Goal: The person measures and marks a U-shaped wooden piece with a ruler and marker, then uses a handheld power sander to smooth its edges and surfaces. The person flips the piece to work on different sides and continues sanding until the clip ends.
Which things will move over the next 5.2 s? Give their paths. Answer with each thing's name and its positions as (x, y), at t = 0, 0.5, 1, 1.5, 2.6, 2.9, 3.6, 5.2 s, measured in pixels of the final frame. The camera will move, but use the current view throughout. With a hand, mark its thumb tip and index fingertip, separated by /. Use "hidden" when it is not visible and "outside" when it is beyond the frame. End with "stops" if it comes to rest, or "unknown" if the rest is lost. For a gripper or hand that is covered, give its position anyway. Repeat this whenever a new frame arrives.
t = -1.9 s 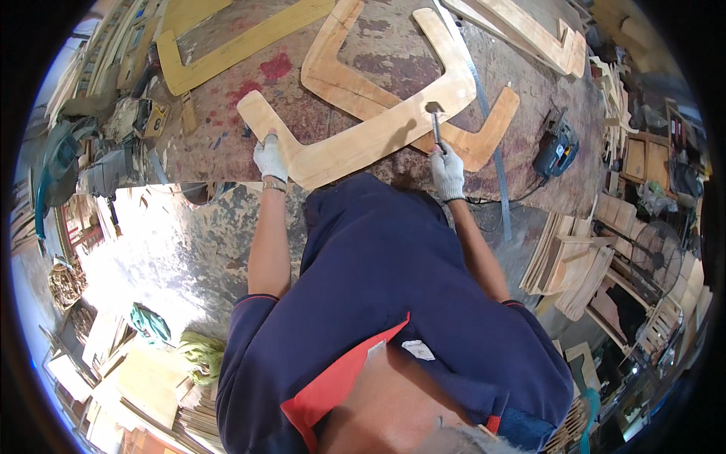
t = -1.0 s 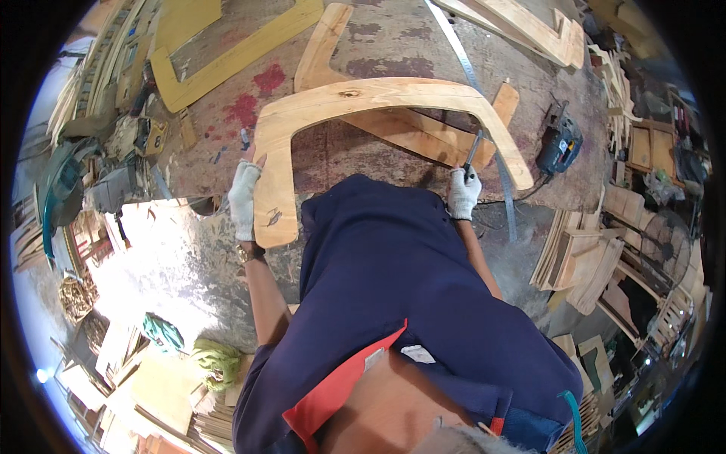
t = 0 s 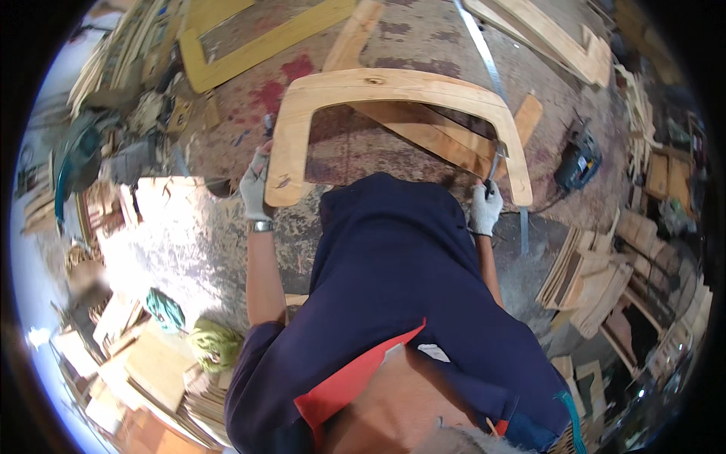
U-shaped plywood piece with dark knots: (397, 86) (398, 84) (216, 139) (296, 315) (305, 341) (291, 333) (284, 307) (284, 307)
U-shaped plywood piece with pencil line: (414, 125) (414, 125) (414, 125) (414, 125) (414, 125) (414, 125) (414, 125) (465, 127)
claw hammer with black handle: (495, 168) (497, 159) (444, 137) (366, 172) (317, 276) (326, 274) (447, 228) (536, 192)
left hand: (254, 157)/(267, 143) (305, 117)/(310, 123) (252, 290)/(250, 279) (310, 321)/(306, 320) (316, 363)/(313, 367) (316, 343)/(312, 350) (361, 229)/(351, 215) (470, 159)/(480, 114)
right hand: (478, 182)/(479, 177) (484, 170)/(483, 176) (445, 151)/(450, 155) (380, 176)/(389, 176) (342, 270)/(348, 266) (347, 266)/(350, 260) (444, 229)/(446, 218) (518, 196)/(516, 194)

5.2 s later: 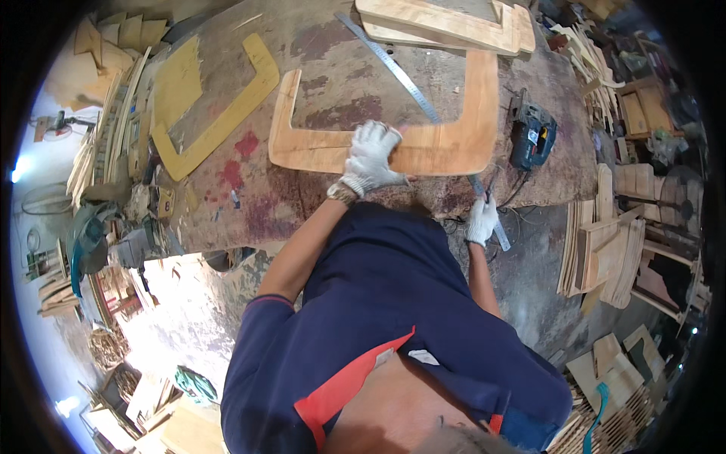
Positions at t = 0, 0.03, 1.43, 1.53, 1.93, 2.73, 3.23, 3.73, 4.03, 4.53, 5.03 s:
U-shaped plywood piece with pencil line: (391, 150) (401, 144) (256, 204) (271, 189) (320, 190) (337, 206) (337, 209) stops
claw hammer with black handle: (490, 185) (486, 186) (459, 129) stops
blue and black power jigsaw: (532, 136) (532, 136) (523, 140) (520, 140) (533, 190) (382, 262) (379, 256) (379, 256) (380, 255) (378, 256) (372, 257)
left hand: (405, 178)/(397, 133) (407, 173)/(396, 124) (219, 163)/(232, 163) (247, 151)/(257, 153) (311, 158)/(288, 145) (339, 178)/(311, 155) stops
right hand: (479, 196)/(479, 195) (478, 189)/(482, 188) (553, 130)/(542, 131) (554, 137)/(542, 136) (546, 189)/(547, 187) (408, 279)/(408, 256) (411, 267)/(406, 249) (412, 267)/(404, 249) (413, 266)/(405, 247) (409, 270)/(403, 248) (402, 270)/(397, 251)

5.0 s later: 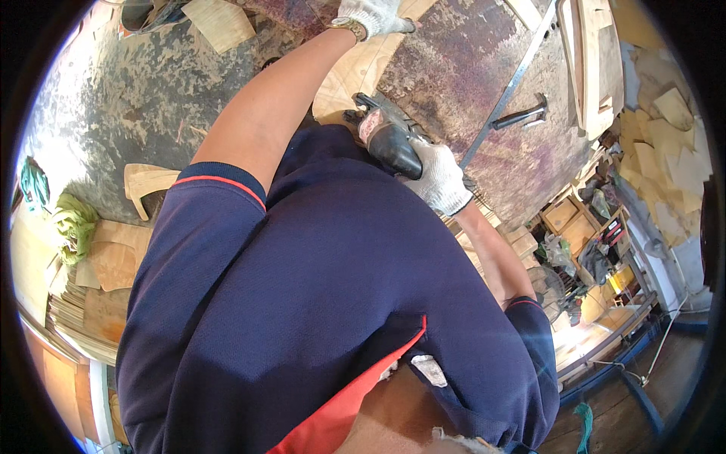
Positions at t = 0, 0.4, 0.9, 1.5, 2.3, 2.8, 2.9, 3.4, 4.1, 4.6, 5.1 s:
blue and black power jigsaw: (388, 141) (386, 140) (384, 139) (383, 137) (380, 138) (378, 138) (377, 138) (383, 140) (376, 139) (371, 140) (367, 139)
right hand: (399, 177)/(405, 152) (397, 175)/(403, 148) (394, 174)/(400, 146) (394, 174)/(400, 149) (380, 173)/(393, 144) (374, 171)/(390, 145) (375, 172)/(390, 147) (385, 176)/(395, 154) (372, 174)/(383, 154) (362, 171)/(375, 152) (353, 171)/(367, 153)

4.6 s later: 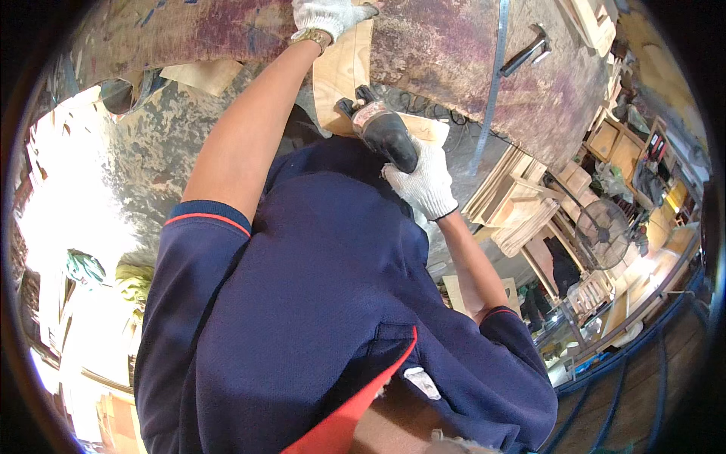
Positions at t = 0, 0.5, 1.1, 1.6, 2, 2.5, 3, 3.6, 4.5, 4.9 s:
U-shaped plywood piece with pencil line: (345, 48) (345, 50) (339, 25) (336, 37) (333, 47) (332, 49) (332, 44) (333, 36) stops
blue and black power jigsaw: (383, 133) (379, 134) (374, 136) (366, 160) (366, 162) (365, 159) (363, 155) (360, 148) (359, 141) (358, 137)
left hand: (376, 7)/outside (375, 5)/outside outside unknown
right hand: (385, 166)/(391, 142) (376, 168)/(384, 147) (367, 169)/(377, 149) (360, 196)/(371, 175) (359, 196)/(371, 177) (358, 193)/(369, 172) (354, 189)/(366, 169) (347, 183)/(363, 163) (344, 174)/(360, 157) (344, 170)/(361, 152)

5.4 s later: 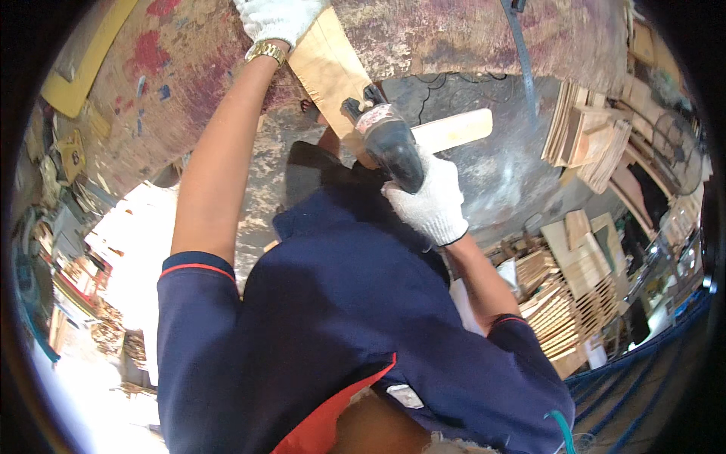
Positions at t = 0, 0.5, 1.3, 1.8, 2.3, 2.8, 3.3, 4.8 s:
U-shaped plywood piece with pencil line: (320, 48) (324, 53) (326, 54) (335, 73) (335, 75) (335, 76) (334, 75) (331, 63)
blue and black power jigsaw: (389, 142) (390, 138) (391, 130) (412, 171) (404, 168) (400, 165) (397, 164) (386, 153)
left hand: outside outside outside (336, 14)/outside stops
right hand: (386, 183)/(399, 156) (388, 180)/(401, 152) (392, 171)/(401, 152) (416, 208)/(420, 185) (406, 207)/(414, 182) (402, 205)/(411, 181) (397, 203)/(405, 180) (383, 196)/(397, 165)

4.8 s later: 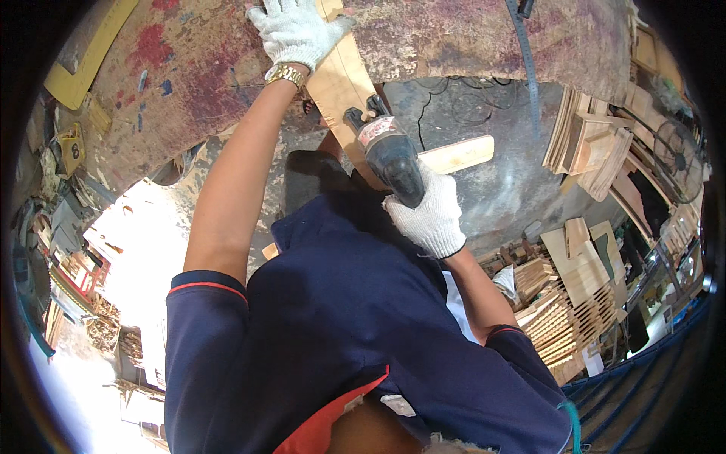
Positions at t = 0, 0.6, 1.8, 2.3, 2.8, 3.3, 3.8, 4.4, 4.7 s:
U-shaped plywood piece with pencil line: (336, 62) (320, 41) (337, 70) (337, 71) (339, 70) (339, 72) (339, 70) (337, 65) (336, 63)
blue and black power jigsaw: (389, 155) (386, 150) (395, 174) (394, 170) (393, 165) (391, 161) (390, 157) (386, 152) (387, 148)
left hand: (342, 15)/outside outside outside outside outside outside outside outside outside
right hand: (385, 199)/(400, 168) (382, 193)/(397, 163) (394, 213)/(405, 190) (390, 208)/(402, 185) (392, 201)/(398, 177) (387, 199)/(397, 171) (386, 195)/(394, 167) (381, 187)/(390, 161) (380, 184)/(391, 159)

